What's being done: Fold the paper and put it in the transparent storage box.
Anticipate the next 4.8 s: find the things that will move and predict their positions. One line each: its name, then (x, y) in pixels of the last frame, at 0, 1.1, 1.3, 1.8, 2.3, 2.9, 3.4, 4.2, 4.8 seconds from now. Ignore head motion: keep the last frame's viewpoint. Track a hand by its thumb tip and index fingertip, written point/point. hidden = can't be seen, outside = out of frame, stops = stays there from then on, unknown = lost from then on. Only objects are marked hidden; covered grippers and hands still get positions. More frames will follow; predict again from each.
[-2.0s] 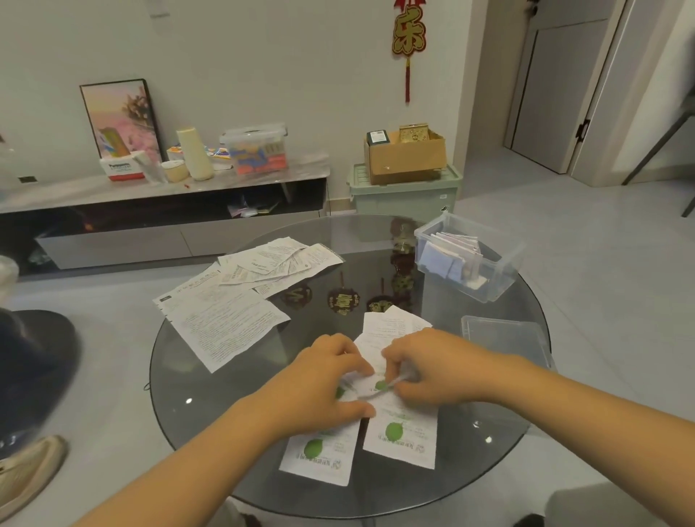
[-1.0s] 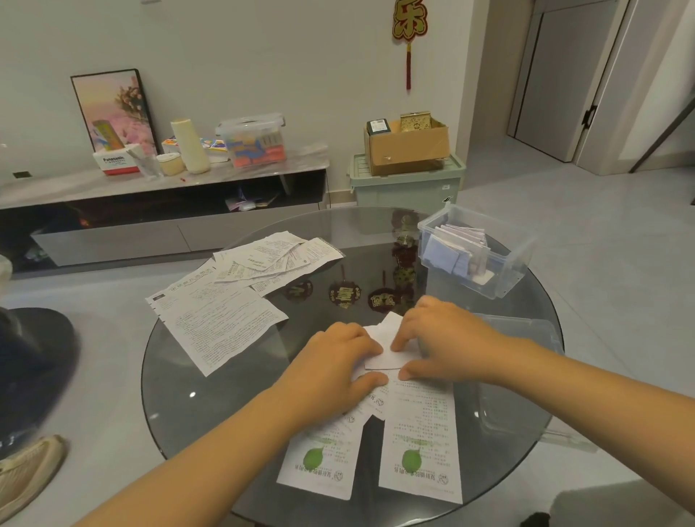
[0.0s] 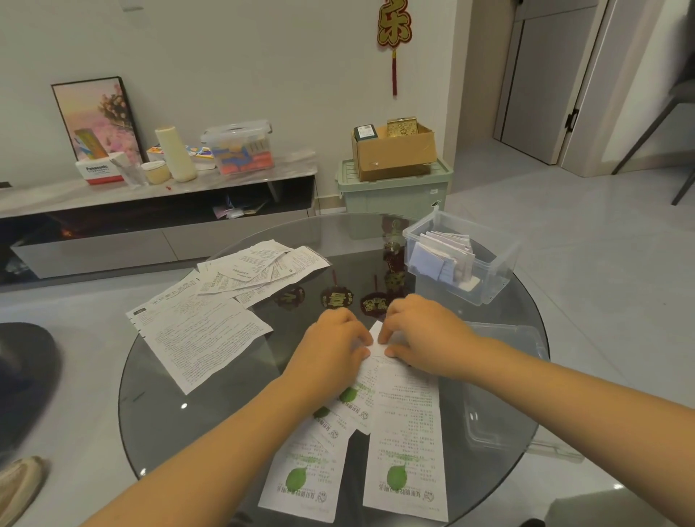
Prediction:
white receipt with green leaf logo: (378, 342) (380, 344) (378, 340) (368, 315) (373, 308) (423, 242) hidden hidden hidden
left hand: (371, 341)/(375, 329) (377, 337)/(381, 321) (382, 340)/(379, 322) (367, 308)/(371, 316) (364, 298)/(373, 299) (413, 260)/(415, 249) (461, 225)/(454, 240) (449, 228)/(452, 248) (459, 228)/(460, 235)
right hand: (377, 342)/(370, 330) (379, 345)/(378, 337) (379, 340)/(379, 339) (367, 310)/(359, 306) (371, 310)/(355, 295) (436, 234)/(428, 241) (477, 210)/(472, 215) (471, 215)/(464, 220) (480, 208)/(469, 198)

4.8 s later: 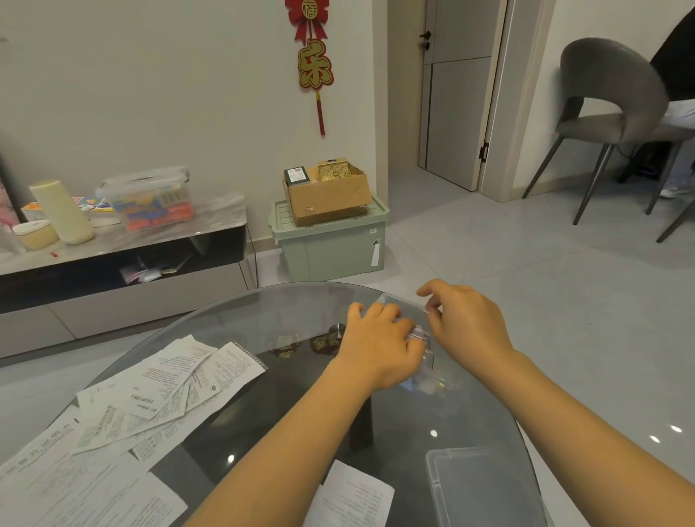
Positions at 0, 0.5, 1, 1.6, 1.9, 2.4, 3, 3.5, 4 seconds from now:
white receipt with green leaf logo: (353, 498) (353, 498) (324, 490) (305, 486) (278, 482) outside (254, 510) (258, 509) (250, 511)
white receipt with green leaf logo: outside outside outside (367, 520) (365, 509) outside stops
left hand: (415, 329)/(414, 322) (387, 362)/(392, 341) outside outside outside outside outside/(217, 517) outside outside
right hand: (433, 298)/(419, 283) (429, 345)/(410, 334) outside outside/(312, 488) outside/(320, 457) outside outside/(236, 520) outside outside

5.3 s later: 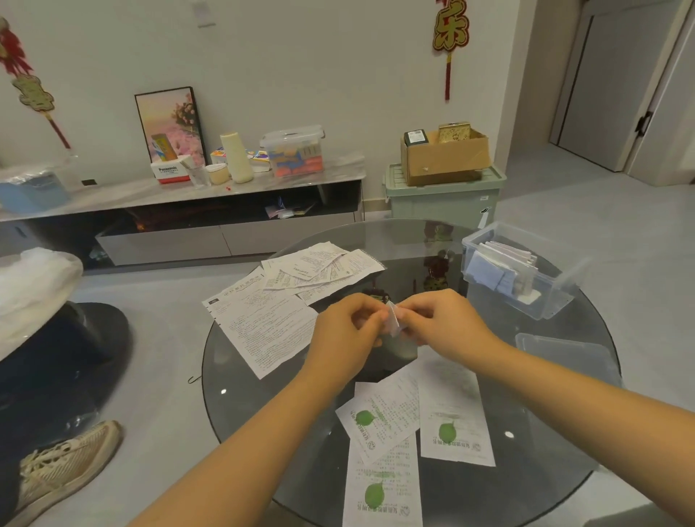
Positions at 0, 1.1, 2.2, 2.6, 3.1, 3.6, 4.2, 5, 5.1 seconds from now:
white receipt with green leaf logo: (392, 319) (537, 230) hidden hidden hidden hidden hidden hidden hidden
white receipt with green leaf logo: (452, 404) (452, 404) (452, 404) (452, 404) (452, 404) (439, 391) (438, 386) (430, 367) (431, 368)
left hand: (387, 310)/(390, 310) (509, 229)/(512, 232) (521, 236)/(520, 244) (513, 241)/(521, 230) (464, 350)/(468, 322) (453, 447)/(459, 395) (461, 442)/(462, 412) (435, 385)/(420, 321) (434, 384)/(432, 343)
right hand: (392, 307)/(384, 319) (555, 223)/(542, 224) (544, 246)/(531, 244) (564, 231)/(545, 227) (499, 347)/(481, 333) (460, 447)/(443, 404) (447, 424)/(444, 408) (442, 374)/(453, 316) (442, 373)/(439, 330)

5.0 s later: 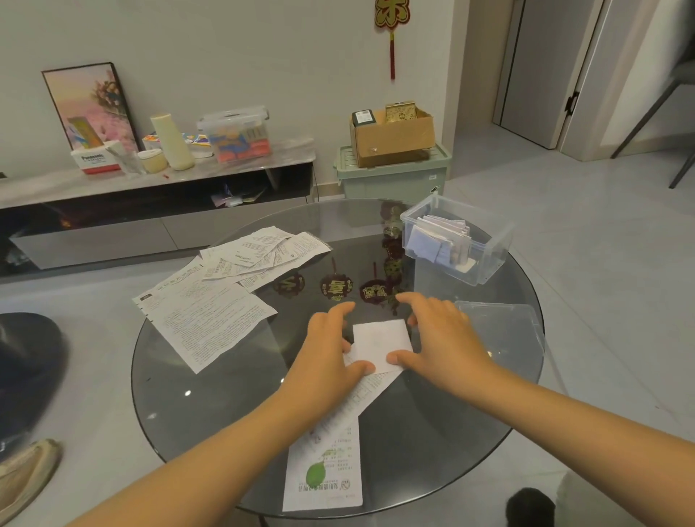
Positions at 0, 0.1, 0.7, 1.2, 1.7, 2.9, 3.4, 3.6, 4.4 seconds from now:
left hand: (376, 359)/(359, 298) (375, 358)/(372, 318) (376, 338)/(382, 338) (370, 333)/(368, 303) (374, 331)/(379, 330) (389, 359)/(387, 352) (373, 338)/(381, 319) (374, 338)/(378, 317) (376, 340)/(376, 334)
right hand: (382, 347)/(391, 290) (381, 347)/(378, 305) (389, 338)/(389, 345) (385, 332)/(372, 302) (388, 341)/(379, 317) (393, 346)/(394, 350) (375, 338)/(391, 343) (375, 338)/(382, 329) (390, 364)/(404, 364)

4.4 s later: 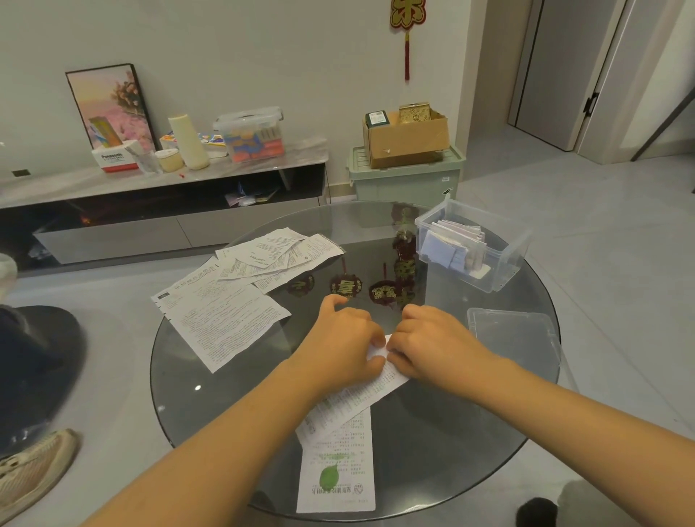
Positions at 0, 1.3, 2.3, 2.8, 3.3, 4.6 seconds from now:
white receipt with green leaf logo: (386, 344) (414, 255) (476, 214) (469, 219) hidden hidden
white receipt with green leaf logo: (351, 397) (351, 397) (351, 397) (351, 397) (351, 397) (350, 380)
left hand: (389, 345)/(388, 338) (416, 250)/(420, 248) (470, 217)/(465, 226) (464, 214)/(460, 231) (467, 220)/(468, 226) (348, 383)/(369, 362)
right hand: (402, 369)/(416, 370) (420, 247)/(416, 261) (492, 205)/(487, 211) (484, 213)/(479, 221) (486, 226)/(476, 227) (380, 365)/(368, 353)

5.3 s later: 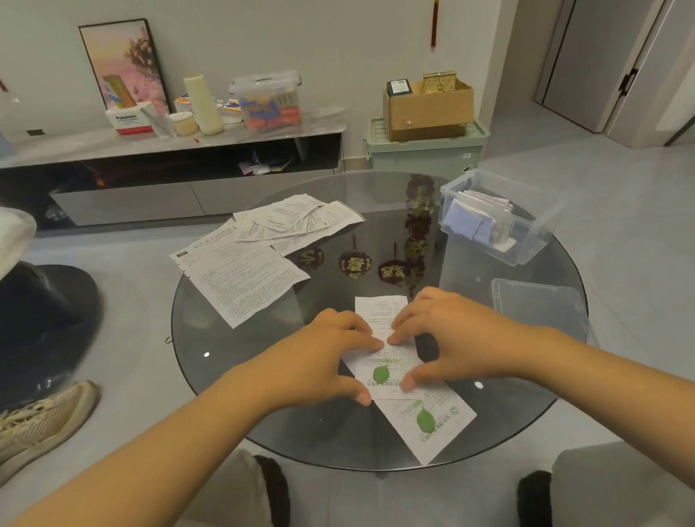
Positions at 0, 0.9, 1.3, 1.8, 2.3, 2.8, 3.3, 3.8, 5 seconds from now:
white receipt with green leaf logo: (383, 348) (383, 344) (381, 325) (381, 315) (382, 314) (380, 303) (381, 307) (392, 307) (468, 184)
white receipt with green leaf logo: (418, 407) (410, 387) stops
left hand: (377, 392)/(392, 334) (389, 377)/(388, 346) (383, 342)/(376, 343) (379, 329)/(376, 312) (380, 316)/(380, 318) (382, 302)/(369, 289) (373, 313)/(366, 298) (384, 315)/(383, 304) (456, 190)/(460, 185)
right hand: (394, 378)/(376, 329) (391, 386)/(384, 349) (383, 346)/(394, 342) (383, 332)/(371, 310) (382, 327)/(380, 318) (381, 302)/(383, 283) (390, 309)/(385, 293) (398, 301)/(401, 297) (459, 188)/(459, 185)

